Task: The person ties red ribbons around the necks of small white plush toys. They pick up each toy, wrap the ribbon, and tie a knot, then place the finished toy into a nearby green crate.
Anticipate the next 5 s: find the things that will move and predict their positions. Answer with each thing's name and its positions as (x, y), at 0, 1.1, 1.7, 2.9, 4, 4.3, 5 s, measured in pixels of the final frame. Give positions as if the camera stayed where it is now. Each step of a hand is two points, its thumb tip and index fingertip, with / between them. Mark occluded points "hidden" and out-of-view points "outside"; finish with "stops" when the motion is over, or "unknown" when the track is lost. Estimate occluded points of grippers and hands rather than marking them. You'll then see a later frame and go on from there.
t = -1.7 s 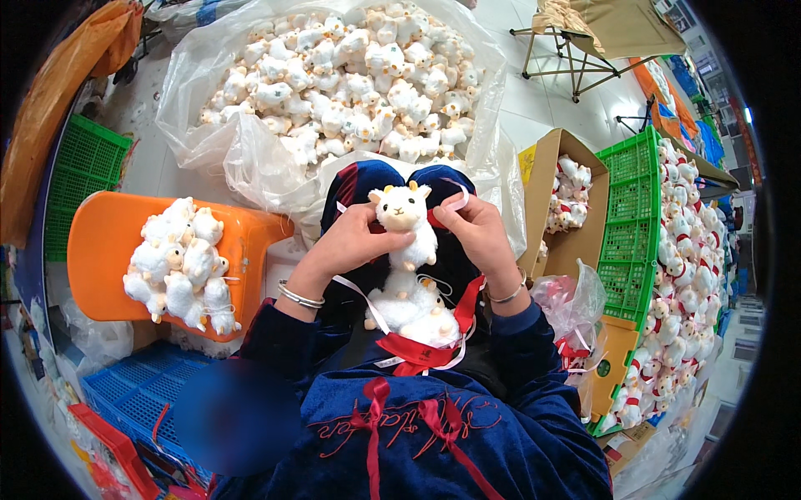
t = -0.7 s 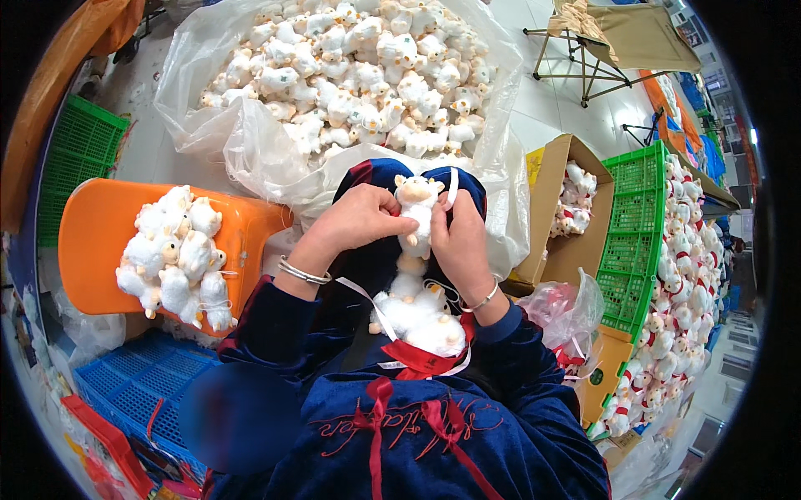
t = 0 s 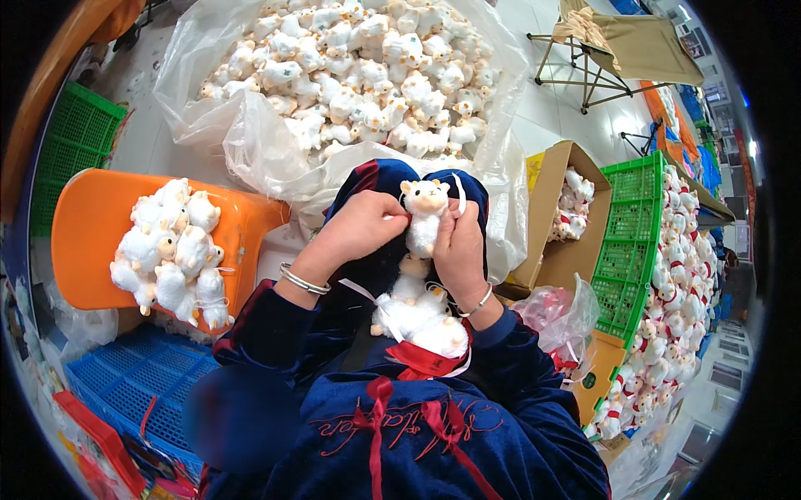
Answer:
pale pink and red ribbon: (459, 200) (440, 199) (439, 199) (408, 204) (418, 211) (418, 208) (428, 208)
left hand: (406, 223)/(398, 221) (415, 210)/(408, 212) (423, 210)/(418, 208) (429, 217)/(428, 209) (426, 206)/(431, 196) (430, 207)/(433, 195) (424, 216)/(433, 205)
right hand: (443, 212)/(449, 206) (433, 219)/(441, 214) (431, 214)/(439, 212) (433, 200)/(433, 198) (442, 228)/(438, 232) (429, 204)/(437, 197) (452, 207)/(452, 203)

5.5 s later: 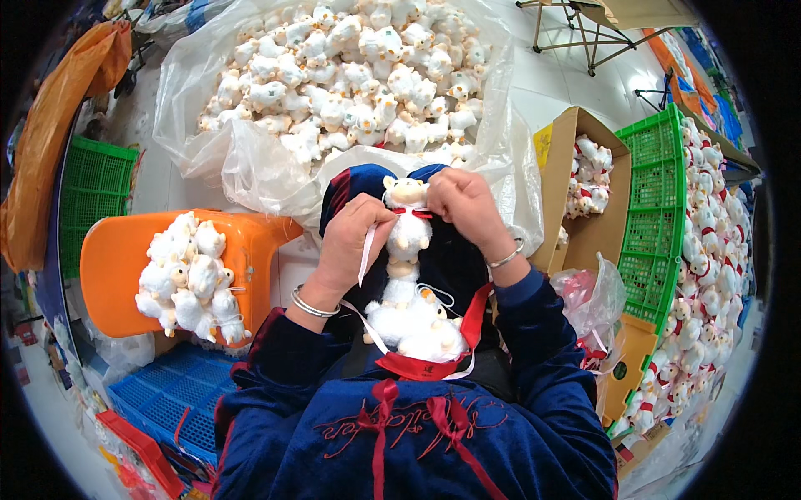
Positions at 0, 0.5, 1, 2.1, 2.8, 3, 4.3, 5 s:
pale pink and red ribbon: (403, 212) (400, 220) (399, 221) (415, 208) (421, 211) (414, 225) (425, 206) (432, 214)
left hand: (393, 220)/(388, 217) (399, 223)/(411, 219) (365, 193)/(382, 225) (413, 209)/(413, 207) (419, 208)/(420, 204) (416, 207)/(420, 204) (421, 205)/(423, 205) (425, 217)/(428, 213)
right hand: (430, 181)/(436, 205) (408, 221)/(410, 207) (408, 220)/(408, 206) (421, 198)/(422, 204) (438, 204)/(447, 213) (418, 203)/(426, 204) (429, 210)/(426, 201) (427, 193)/(431, 200)

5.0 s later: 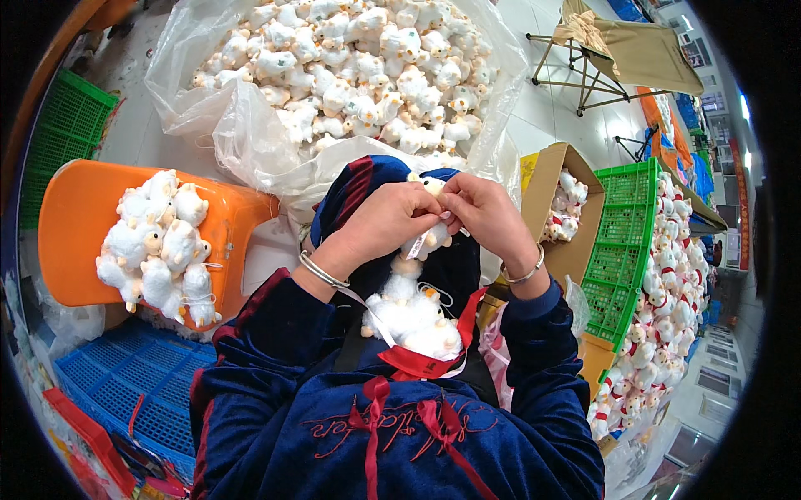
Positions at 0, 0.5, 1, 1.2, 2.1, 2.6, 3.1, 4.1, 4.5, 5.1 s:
right hand: (442, 197)/(443, 204) (443, 203)/(449, 204) (441, 196)/(443, 202) (441, 200)/(443, 204) (440, 210)/(443, 208) (442, 215)/(443, 211) (444, 240)/(443, 236) (439, 211)/(440, 206) (440, 211)/(442, 213) (439, 216)/(445, 215)

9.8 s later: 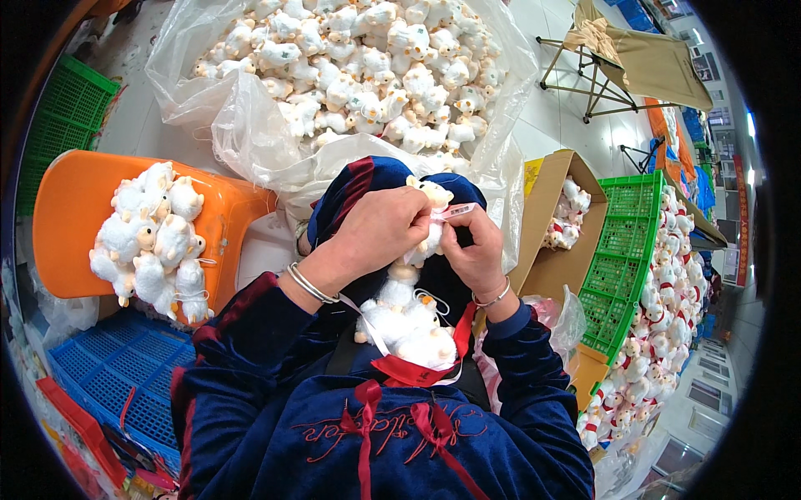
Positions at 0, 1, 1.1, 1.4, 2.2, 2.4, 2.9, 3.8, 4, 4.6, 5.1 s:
right hand: (444, 227)/(450, 223) (435, 226)/(442, 217) (434, 225)/(440, 215) (434, 225)/(439, 218) (436, 226)/(441, 220) (435, 227)/(441, 221) (435, 226)/(439, 219) (436, 224)/(442, 217) (440, 225)/(449, 210) (470, 215)/(464, 203) (451, 203)/(448, 212)

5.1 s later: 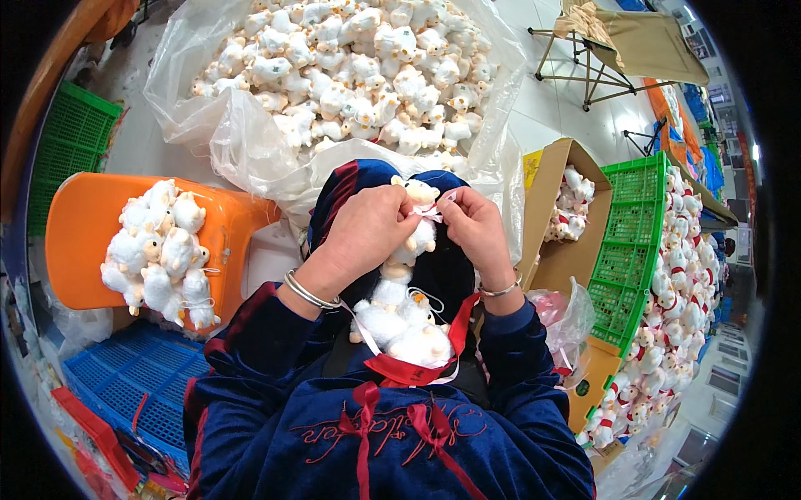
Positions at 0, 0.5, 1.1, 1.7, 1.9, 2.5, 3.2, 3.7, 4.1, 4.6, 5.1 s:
left hand: (414, 218)/(400, 215) (413, 219)/(403, 217) (410, 214)/(402, 214) (401, 208)/(397, 205) (403, 202)/(398, 202) (409, 198)/(400, 198) (410, 201)/(405, 210) (409, 197)/(407, 209) (411, 207)/(407, 215) stops
right hand: (440, 199)/(438, 209) (430, 250)/(430, 243) (436, 229)/(438, 218) (437, 215)/(437, 217) (436, 211)/(437, 212) (437, 203)/(440, 202) (429, 206)/(426, 210) (434, 203)/(429, 211) (427, 216)/(426, 211) (443, 196)/(442, 191) (440, 250)/(438, 245)

